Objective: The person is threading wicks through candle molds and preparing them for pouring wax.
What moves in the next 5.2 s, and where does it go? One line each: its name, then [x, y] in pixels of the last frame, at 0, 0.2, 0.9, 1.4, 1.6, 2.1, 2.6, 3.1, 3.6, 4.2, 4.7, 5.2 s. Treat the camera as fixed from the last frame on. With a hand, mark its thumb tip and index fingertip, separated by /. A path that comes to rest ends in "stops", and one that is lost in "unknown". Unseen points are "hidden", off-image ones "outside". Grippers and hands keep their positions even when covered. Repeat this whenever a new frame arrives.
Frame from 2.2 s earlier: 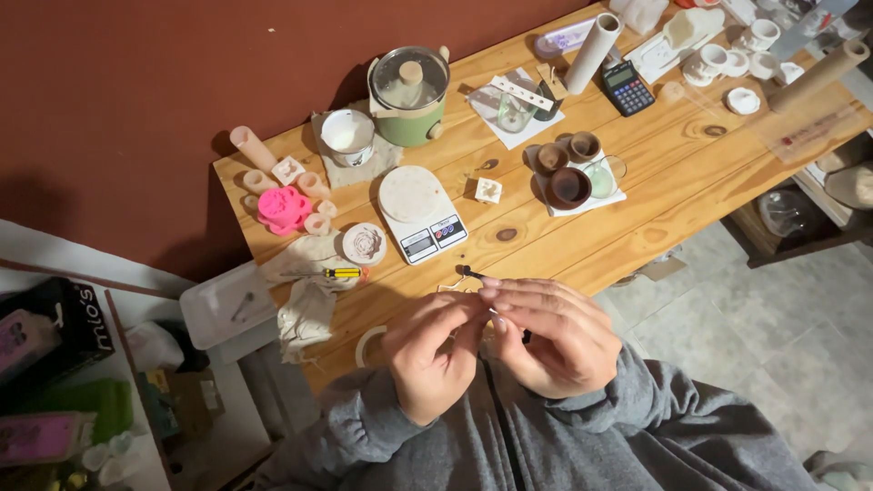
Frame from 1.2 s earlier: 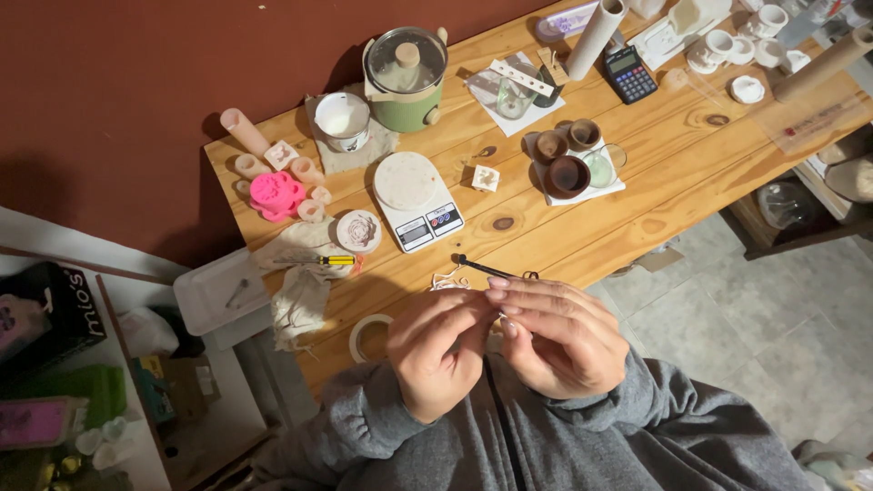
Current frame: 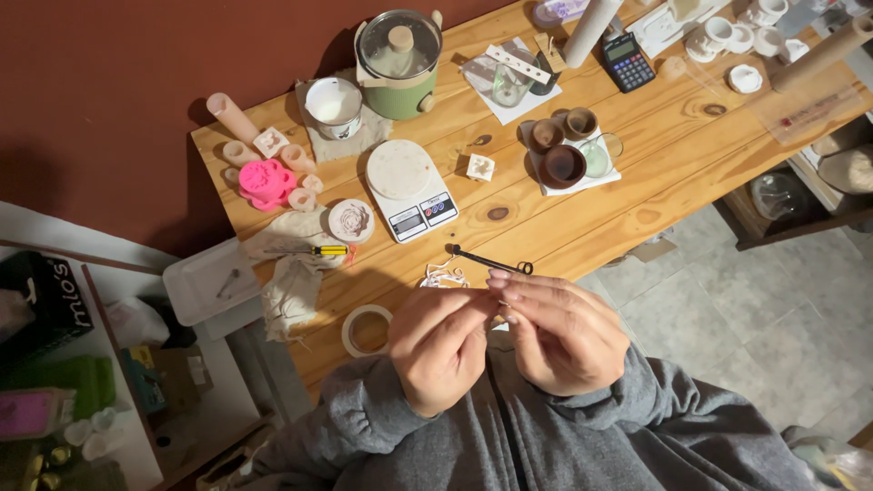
round pink silicone mold: hidden hidden hidden hidden hidden hidden hidden hidden [266, 177] [280, 178] [340, 170] [340, 170]
round pink silicone mold: hidden hidden hidden hidden hidden hidden hidden hidden [264, 179] [279, 179] [289, 159] [361, 211]
round pink silicone mold: hidden hidden hidden hidden hidden hidden hidden hidden [263, 180] [279, 180] [289, 159] [359, 211]
short white wick: [499, 312] [495, 312] [490, 282] [495, 285] [498, 280] [480, 280] [457, 293] hidden hidden hidden hidden hidden
thin metal needle: hidden hidden hidden hidden hidden [484, 285] [455, 300] hidden hidden hidden hidden hidden
left hand: [486, 304]/[494, 297] [482, 304]/[489, 293] [477, 281]/[479, 282] [469, 278]/[481, 261] [471, 278]/[482, 261] [468, 279]/[465, 255] [449, 283]/[449, 281] [306, 225]/[290, 214] [285, 198]/[248, 169] [308, 192]/[265, 166] [320, 174]/[277, 145] [381, 232]/[353, 204]
right hand: [501, 303]/[511, 302] [493, 313]/[507, 302] [500, 264]/[500, 264] [549, 246]/[545, 227] [514, 260]/[492, 245] [485, 266]/[481, 271] [470, 292]/[472, 300] [492, 280]/[488, 278] [492, 262]/[487, 261] [486, 257]/[485, 262] [501, 257]/[500, 262] [492, 252]/[491, 258]

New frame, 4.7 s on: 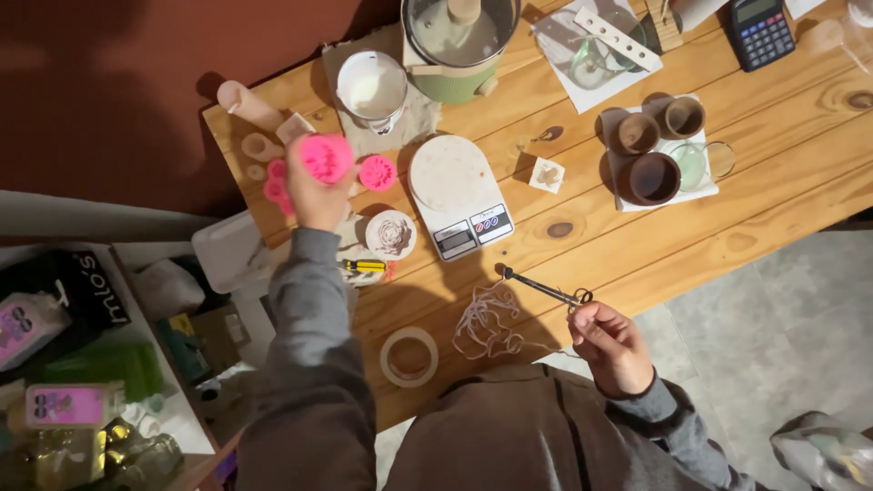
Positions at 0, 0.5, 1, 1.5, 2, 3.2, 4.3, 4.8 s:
white square silicone mold: [293, 128] [293, 128] [293, 128] [293, 128] [293, 128] [309, 129] [412, 463] outside
round pink silicone mold: [326, 158] [406, 215] stops
round pink silicone mold: [325, 155] [403, 212] [403, 206] [382, 226] [439, 183] [444, 204] stops
thin metal needle: hidden hidden hidden hidden hidden hidden [485, 479] outside
left hand: [361, 169]/[311, 135] [426, 234]/[396, 200] [431, 224]/[398, 191] [415, 238]/[374, 206] [455, 214]/[430, 158] [311, 134]/[313, 129] [379, 420]/[389, 380] [380, 478]/[393, 450]
right hand: [578, 318]/[576, 323] [568, 311]/[566, 317] [566, 312]/[566, 318] [568, 308]/[567, 316] [574, 308]/[574, 314] [561, 319]/[553, 319] [519, 490]/outside outside

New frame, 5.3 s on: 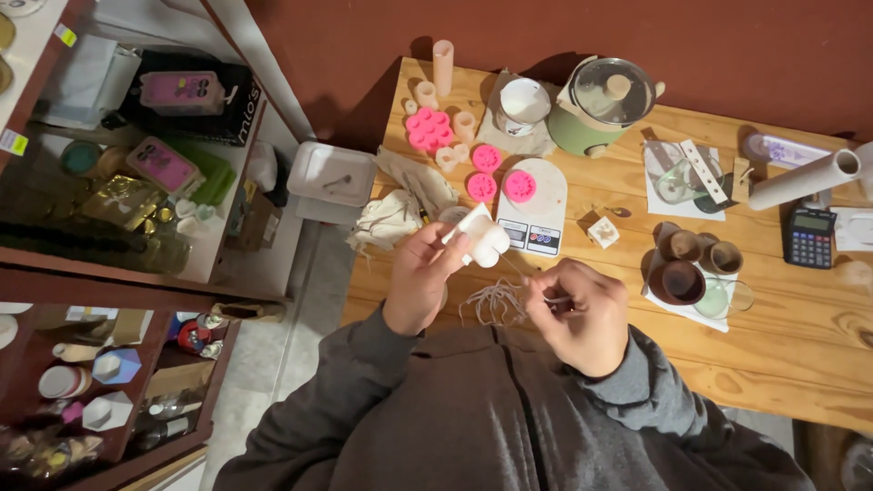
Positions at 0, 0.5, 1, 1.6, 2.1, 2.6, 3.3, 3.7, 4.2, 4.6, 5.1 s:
white square silicone mold: [480, 237] [490, 241] [493, 235] [498, 243] [525, 265] [534, 264] [543, 284] [547, 294] [570, 279] [597, 283] [630, 295]
short white wick: [557, 303] [537, 308] [514, 274] [518, 279] [536, 301] hidden hidden hidden [544, 261] [552, 248] [569, 275]
thin metal needle: [516, 269] [525, 263] hidden hidden hidden hidden hidden hidden hidden [529, 245] [534, 258]
left hand: [464, 238]/[466, 240] [481, 241]/[480, 232] [477, 266]/[472, 246] [474, 270]/[462, 251] [499, 284]/[499, 273] [515, 265]/[518, 260] [524, 273]/[527, 270] [534, 280]/[537, 280] [508, 237]/[514, 234] [531, 208]/[531, 208] [550, 230]/[555, 233]
right hand: [528, 278]/[541, 300] [538, 268]/[540, 278] [514, 251]/[517, 246] [514, 255]/[516, 251] [543, 275]/[541, 264] [568, 287]/[556, 264] [568, 296]/[558, 266] [573, 302]/[558, 280] [594, 292]/[583, 268] [621, 279]/[580, 252] [605, 298]/[609, 294]

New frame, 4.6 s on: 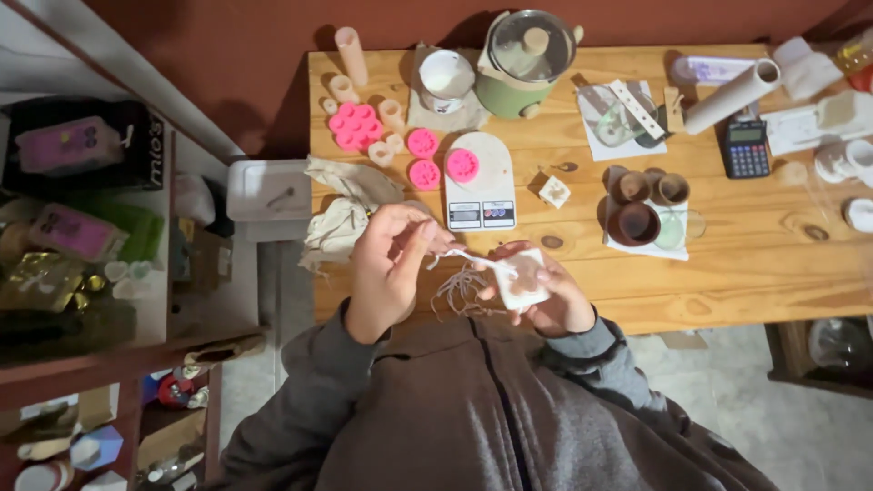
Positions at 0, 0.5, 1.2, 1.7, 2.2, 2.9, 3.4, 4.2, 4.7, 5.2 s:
white square silicone mold: [521, 278] [560, 283] [594, 289] [557, 282] [507, 257] [528, 296] [538, 305] [544, 298] [536, 306] [545, 311]
short white wick: [467, 255] [498, 272] [554, 283] [523, 276] [542, 252] [503, 320] [565, 273] [527, 310] [520, 316] [556, 274]
thin metal needle: [436, 261] [459, 263] hidden hidden hidden hidden hidden hidden hidden hidden
left hand: [428, 223]/[431, 221] [469, 231]/[475, 232] [457, 260]/[447, 261] [511, 230]/[525, 223] [521, 273]/[542, 219] [521, 302]/[537, 270] [532, 317]/[556, 285] [529, 300]/[556, 274] [515, 306]/[541, 285] [525, 314]/[552, 286]
right hand: [542, 269]/[502, 247] [540, 285]/[542, 281] [575, 276]/[578, 275] [539, 276]/[541, 269] [552, 254]/[556, 223] [554, 267]/[559, 264] [577, 249]/[582, 252] [584, 277]/[575, 245] [544, 306]/[545, 298] [550, 262]/[552, 259]

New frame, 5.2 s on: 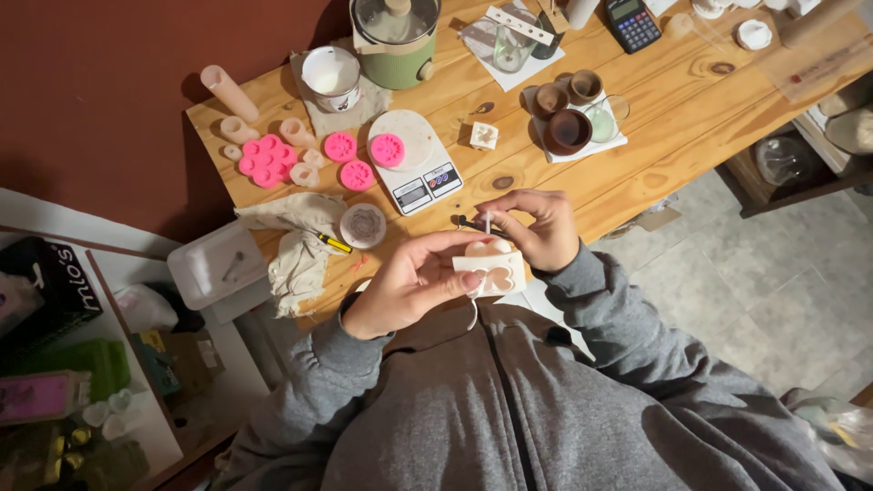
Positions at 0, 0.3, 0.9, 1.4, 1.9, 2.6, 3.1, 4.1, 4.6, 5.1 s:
white square silicone mold: [490, 269] [487, 269] [471, 236] [462, 231] [454, 226] [466, 229] [492, 237] [469, 238] [468, 221] [465, 227]
short white wick: [488, 226] [486, 218] [482, 257] [474, 241] [468, 249] [476, 250] [472, 261] [452, 208] [465, 221] [477, 233]
left hand: [470, 281]/[487, 241] [469, 283]/[486, 239] [465, 253]/[472, 204] [458, 236]/[452, 213] [448, 240]/[446, 201] [466, 247]/[461, 202] [446, 214]/[476, 201] [436, 199]/[441, 186] [471, 245]/[455, 207] [462, 254]/[449, 214]
right hand: [481, 216]/[482, 212] [481, 198]/[480, 195] [481, 279]/[495, 262] [493, 251]/[497, 255] [478, 276]/[477, 279] [472, 272]/[477, 275] [499, 251]/[500, 204] [481, 239]/[472, 192] [478, 226]/[485, 202] [500, 240]/[491, 254]

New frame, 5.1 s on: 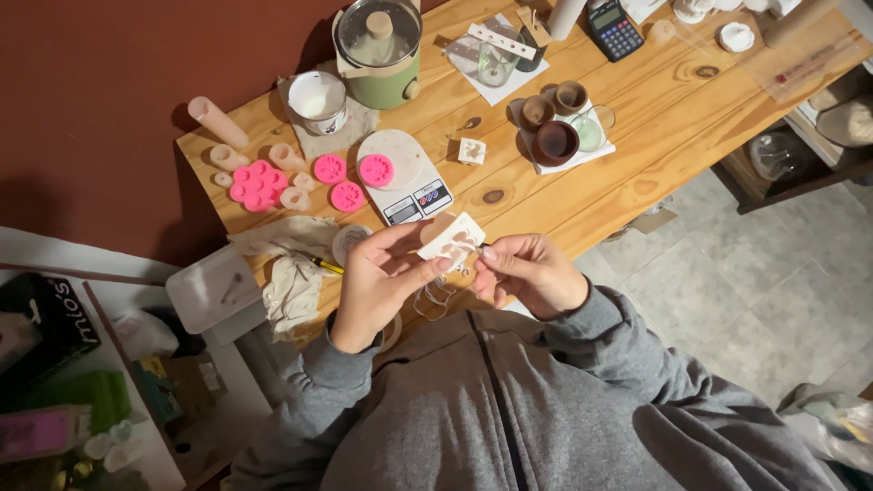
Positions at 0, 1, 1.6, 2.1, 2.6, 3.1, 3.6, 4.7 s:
white square silicone mold: [452, 241] [452, 252] [451, 255] [454, 259] [465, 237] [465, 218] [480, 230] [496, 245]
short white wick: [465, 247] [459, 275] [438, 230] [441, 227] [462, 253] hidden hidden [494, 263]
left hand: [450, 268]/[436, 229] [456, 281]/[448, 229] [428, 223]/[434, 221] [433, 224]/[429, 213] [453, 261]/[445, 224] [466, 252]/[447, 218] [465, 253]/[463, 222] [485, 264]/[487, 221]
right hand: [488, 252]/[480, 266] [471, 293]/[472, 290] [467, 262]/[455, 233] [471, 252]/[456, 231] [478, 233]/[467, 206] [464, 225]/[475, 219] [491, 237]/[503, 243] [560, 262]/[565, 257]

